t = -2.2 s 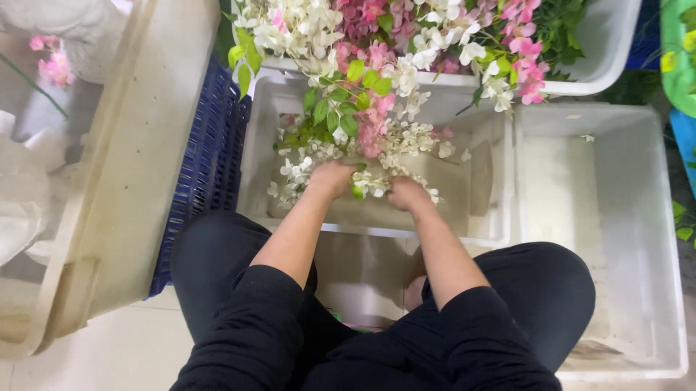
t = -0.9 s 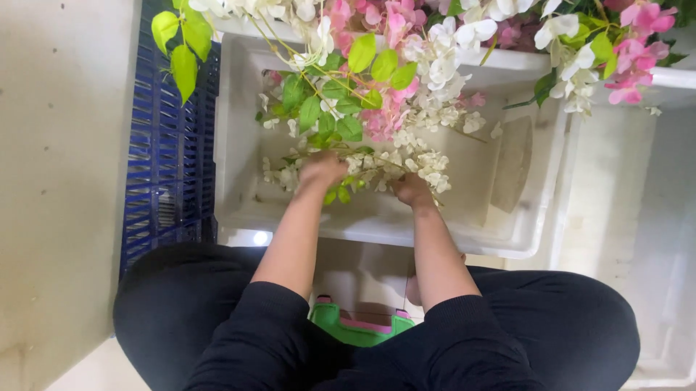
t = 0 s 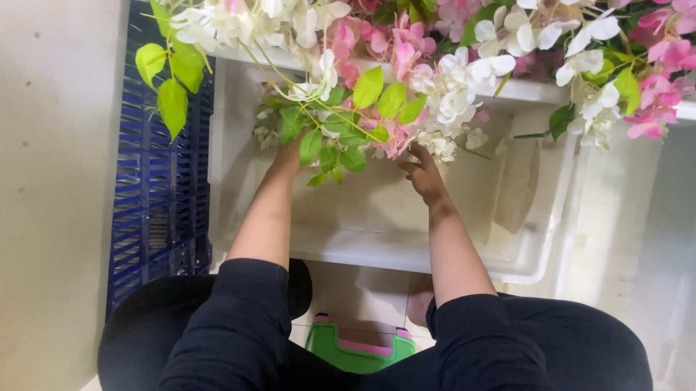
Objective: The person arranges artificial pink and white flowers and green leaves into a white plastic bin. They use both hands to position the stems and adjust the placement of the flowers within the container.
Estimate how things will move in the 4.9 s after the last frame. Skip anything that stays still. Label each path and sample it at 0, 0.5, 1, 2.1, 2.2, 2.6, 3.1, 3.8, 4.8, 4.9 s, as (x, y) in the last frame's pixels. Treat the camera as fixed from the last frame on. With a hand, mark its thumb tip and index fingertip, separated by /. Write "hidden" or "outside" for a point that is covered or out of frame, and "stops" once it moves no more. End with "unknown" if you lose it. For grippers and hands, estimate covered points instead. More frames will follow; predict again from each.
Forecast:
small cream flower sprig with leaves: (364, 147) (401, 173) stops
pink flower sprig: (391, 128) (391, 128) (443, 126) (454, 27) (453, 20) (467, 17) (471, 41) (483, 76) (481, 20) (479, 18)
left hand: (316, 149)/(310, 146) (330, 134)/(324, 127) (441, 143)/(423, 106) (483, 120)/(506, 83) (477, 120)/(495, 75) (483, 70)/(472, 63) (455, 128)/(478, 78) (332, 189)/(327, 175) (434, 84)/(444, 53) (465, 97)/(463, 59)
right hand: (399, 162)/(411, 144) (392, 170)/(394, 163) (405, 153)/(405, 136) (484, 108)/(496, 89) (483, 104)/(494, 86) (502, 127)/(499, 98) (473, 105)/(484, 76) (525, 131)/(522, 100) (462, 130)/(490, 82) (465, 118)/(487, 72)

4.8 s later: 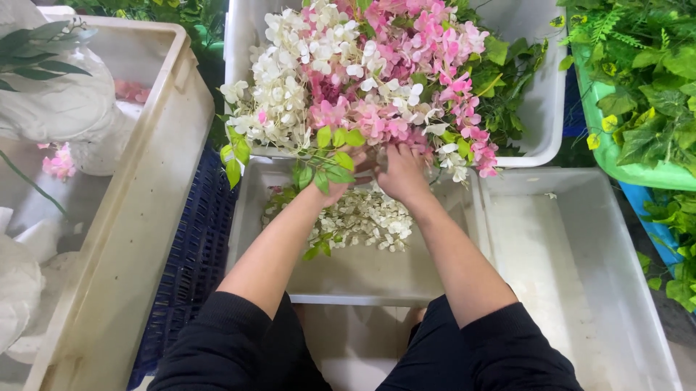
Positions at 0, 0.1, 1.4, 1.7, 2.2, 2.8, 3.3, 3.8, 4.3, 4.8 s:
pink flower sprig: (370, 123) (368, 122) (363, 134) (356, 132) (350, 135) (348, 130) (348, 132) (348, 137) (354, 152) (354, 152)
white wisteria stem with green leaves: (394, 102) (394, 102) (394, 102) (394, 102) (394, 102) (394, 102) (394, 102) (394, 102) (394, 102) (363, 120)
left hand: (357, 152)/(361, 140) (372, 156)/(370, 141) (353, 182)/(361, 154) (364, 170)/(359, 154) (364, 184)/(355, 158) (363, 182)/(352, 158) (364, 182)/(353, 154) (364, 189)/(352, 158) (330, 149)/(318, 144) (285, 161)/(278, 187)
right hand: (376, 173)/(385, 150) (378, 168)/(383, 146) (370, 179)/(381, 158) (380, 172)/(390, 154) (371, 183)/(380, 163) (396, 148)/(397, 149) (376, 175)/(385, 160) (372, 176)/(384, 168) (373, 174)/(385, 167) (343, 163)/(341, 143)

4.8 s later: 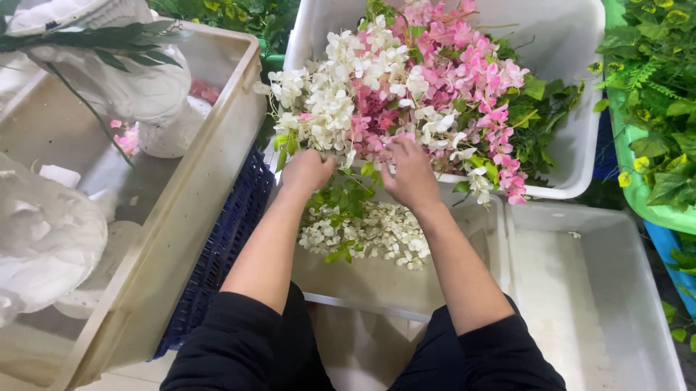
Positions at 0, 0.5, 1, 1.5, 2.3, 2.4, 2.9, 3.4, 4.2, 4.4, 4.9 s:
white wisteria stem with green leaves: (413, 126) (408, 133) (395, 117) (373, 96) (400, 112) (403, 108) (398, 113) (402, 108) (419, 143) (428, 141) (500, 122)
left hand: (331, 159)/(322, 181) (362, 149)/(342, 157) (383, 134)/(371, 141) (403, 149)/(391, 160) (397, 139)/(396, 131) (391, 124)/(386, 129) (352, 114)/(366, 105) (368, 129)/(376, 154) (435, 142)/(442, 156) (443, 146)/(474, 121) (457, 202)/(455, 135)
right hand: (384, 166)/(385, 148) (414, 161)/(428, 134) (403, 141)/(404, 142) (403, 155)/(399, 148) (471, 137)/(464, 133) (456, 140)/(454, 134) (431, 146)/(440, 122) (407, 158)/(440, 98) (414, 162)/(416, 138) (421, 155)/(407, 160) (537, 85)/(498, 120)

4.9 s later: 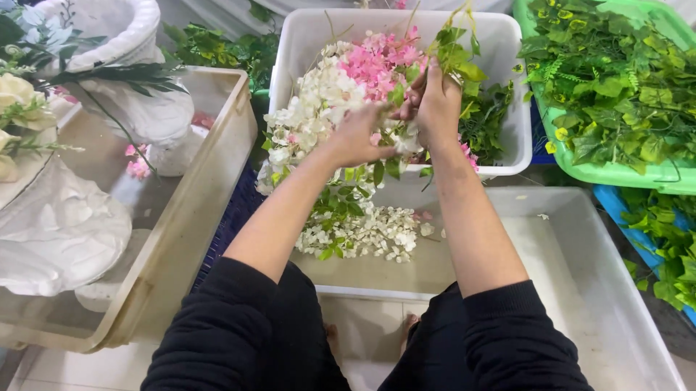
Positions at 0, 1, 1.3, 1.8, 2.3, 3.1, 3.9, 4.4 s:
white wisteria stem with green leaves: (426, 98) (357, 86) (397, 94) (418, 108) (435, 106) (430, 105) (348, 102) (342, 109)
left hand: (400, 154)/(394, 108) (362, 92)/(366, 94) (385, 120)/(380, 116) (359, 149)/(364, 134) (344, 130)/(351, 122) (377, 165)/(375, 115) (363, 122)/(365, 131) (334, 92)/(343, 102)
right hand: (434, 61)/(415, 88) (370, 158)/(375, 125) (387, 128)/(386, 111) (425, 111)/(414, 103) (444, 121)/(447, 107) (437, 109)/(434, 95) (350, 156)/(350, 139) (363, 174)/(378, 154)

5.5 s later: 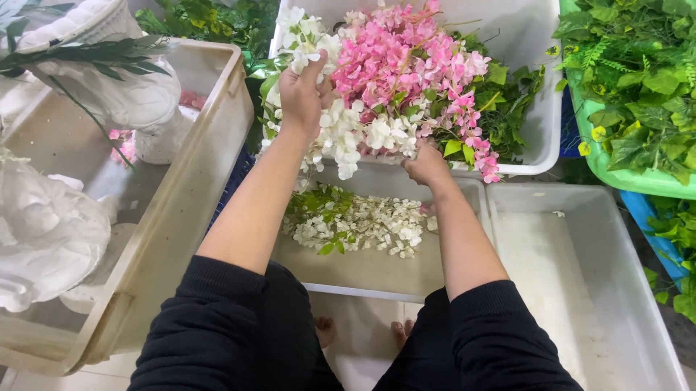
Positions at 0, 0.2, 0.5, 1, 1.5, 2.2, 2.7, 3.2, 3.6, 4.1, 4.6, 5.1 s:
white wisteria stem with green leaves: (324, 98) (320, 86) (317, 91) (358, 118) (360, 119) (357, 122) (362, 116) (355, 115) (349, 124) (346, 130) (342, 120) (343, 120)
left hand: (327, 54)/(309, 87) (319, 34)/(312, 60) (327, 40)/(310, 69) (383, 155)/(368, 153) (373, 160)/(361, 159) (367, 161)/(354, 159) (366, 155)/(352, 151) (355, 151)/(346, 146) (339, 161)/(338, 155) (365, 165)/(356, 161) (366, 149)/(358, 148) (357, 157)/(349, 153)
right hand: (403, 162)/(409, 151) (404, 162)/(406, 149) (393, 172)/(393, 168) (386, 174)/(386, 158) (394, 161)/(396, 140) (399, 162)/(398, 145) (400, 157)/(400, 141) (406, 149)/(402, 145) (409, 140)/(402, 132) (392, 138)/(390, 133) (388, 141)/(391, 130) (391, 140)/(390, 137)

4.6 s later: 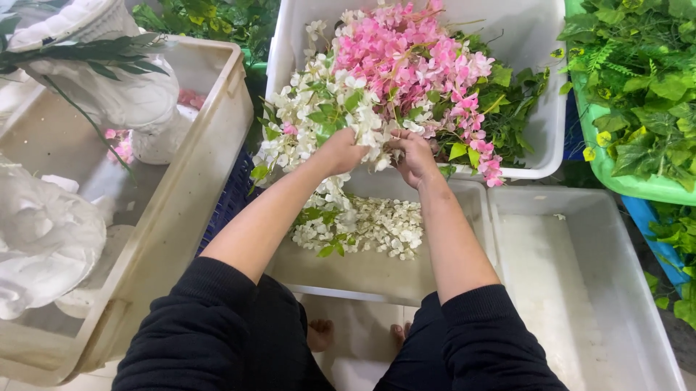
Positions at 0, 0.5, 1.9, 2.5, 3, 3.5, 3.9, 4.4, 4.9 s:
white wisteria stem with green leaves: (343, 122) (344, 121) (324, 107) (340, 126) (338, 129) (336, 128) (334, 128) (338, 127) (326, 121)
left hand: (368, 151)/(359, 150) (358, 159)/(349, 155) (333, 106)/(329, 110) (362, 157)/(348, 160) (343, 147)/(329, 143) (310, 150)/(318, 141) (342, 144)/(321, 151) (348, 156)/(337, 162) (346, 145)/(345, 147)
right hand: (389, 143)/(393, 131) (392, 141)/(391, 138) (412, 144)/(412, 144) (381, 151)/(390, 126) (406, 147)/(405, 154) (412, 147)/(407, 155) (408, 140)/(404, 152) (425, 127)/(425, 139) (426, 125)/(426, 135)

